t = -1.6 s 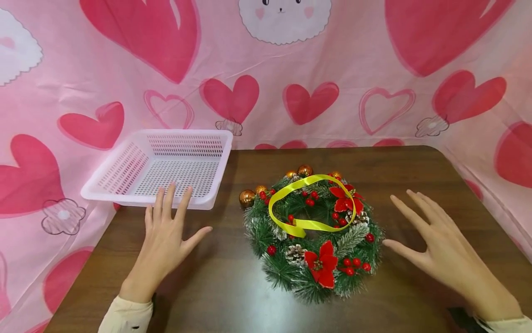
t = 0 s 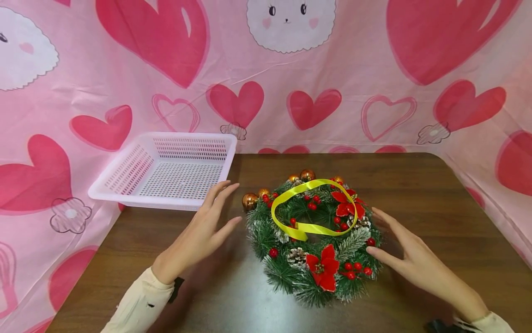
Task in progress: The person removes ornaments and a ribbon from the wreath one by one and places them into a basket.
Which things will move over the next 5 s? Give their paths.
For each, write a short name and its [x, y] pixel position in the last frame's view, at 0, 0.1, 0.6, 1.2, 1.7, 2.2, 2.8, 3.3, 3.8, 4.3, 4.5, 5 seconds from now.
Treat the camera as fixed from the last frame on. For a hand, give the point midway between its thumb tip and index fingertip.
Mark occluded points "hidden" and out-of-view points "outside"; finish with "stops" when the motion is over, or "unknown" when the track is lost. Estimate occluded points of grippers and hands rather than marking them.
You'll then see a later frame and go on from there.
large shiny copper ball ornament: [250, 202] [250, 202] [250, 202] [250, 202] [250, 199] [251, 201] [251, 199] [251, 196] [251, 195] [250, 193] [248, 192] [245, 188]
left hand: [239, 203] [242, 203] [249, 201] [255, 196] [251, 198] [253, 202] [253, 199] [255, 197] [254, 195] [252, 193] [251, 191] [246, 188]

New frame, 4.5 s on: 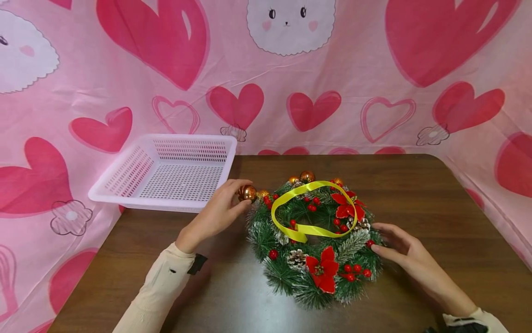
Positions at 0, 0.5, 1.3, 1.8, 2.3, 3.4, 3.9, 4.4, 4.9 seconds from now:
large shiny copper ball ornament: [249, 193] [245, 190] [230, 179] [219, 175] [210, 172] [198, 175] [200, 179] [206, 188] [206, 188]
left hand: [251, 193] [246, 189] [229, 179] [219, 175] [209, 172] [197, 173] [198, 176] [199, 176] [204, 174]

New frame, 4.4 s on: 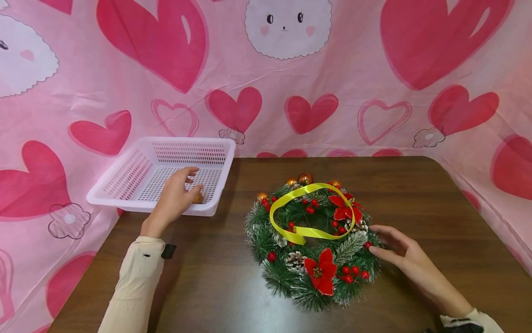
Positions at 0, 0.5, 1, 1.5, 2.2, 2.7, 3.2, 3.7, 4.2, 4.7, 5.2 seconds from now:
small glittery gold ball ornament: [262, 198] [262, 198] [262, 198] [262, 198] [262, 198] [262, 198] [262, 198] [264, 198] [262, 197] [259, 189] [257, 187]
left hand: [197, 178] [203, 176] [212, 177] [231, 183] [255, 184] [260, 187] [264, 192] [265, 194] [263, 196] [261, 190] [260, 187]

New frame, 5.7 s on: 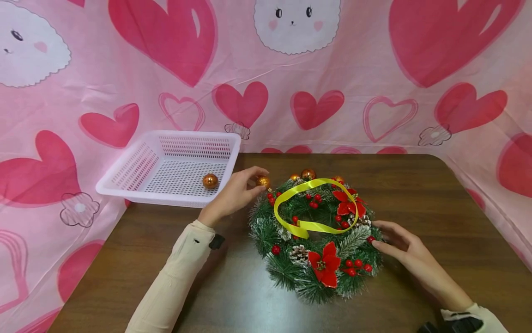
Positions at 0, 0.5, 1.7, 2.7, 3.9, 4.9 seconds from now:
small glittery gold ball ornament: [263, 182] [268, 181] [271, 185] [260, 173] [241, 172] [199, 165]
left hand: [267, 182] [272, 182] [275, 185] [263, 171] [242, 172] [198, 164]

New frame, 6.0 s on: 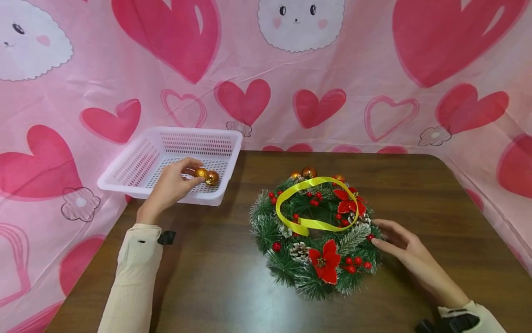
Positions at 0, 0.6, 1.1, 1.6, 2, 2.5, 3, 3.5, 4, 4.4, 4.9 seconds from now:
small glittery gold ball ornament: [201, 175] [213, 190] stops
left hand: [200, 173] [203, 171] [212, 170] [228, 175] [252, 174] [273, 172] [281, 171] [283, 174] [283, 175] [290, 176] [291, 182]

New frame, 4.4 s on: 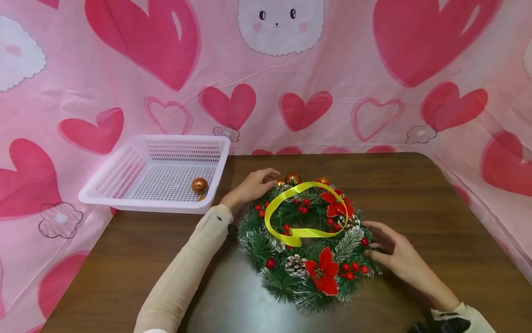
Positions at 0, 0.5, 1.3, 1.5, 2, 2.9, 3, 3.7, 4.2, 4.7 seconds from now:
small satin gold ball ornament: [280, 184] [278, 184] [273, 178] [272, 176] [269, 172] [243, 165] [239, 167] [213, 169] [194, 172] [188, 172]
left hand: [279, 179] [281, 185] [276, 176] [275, 176] [273, 172] [246, 165] [242, 165] [215, 167] [196, 170] [188, 170]

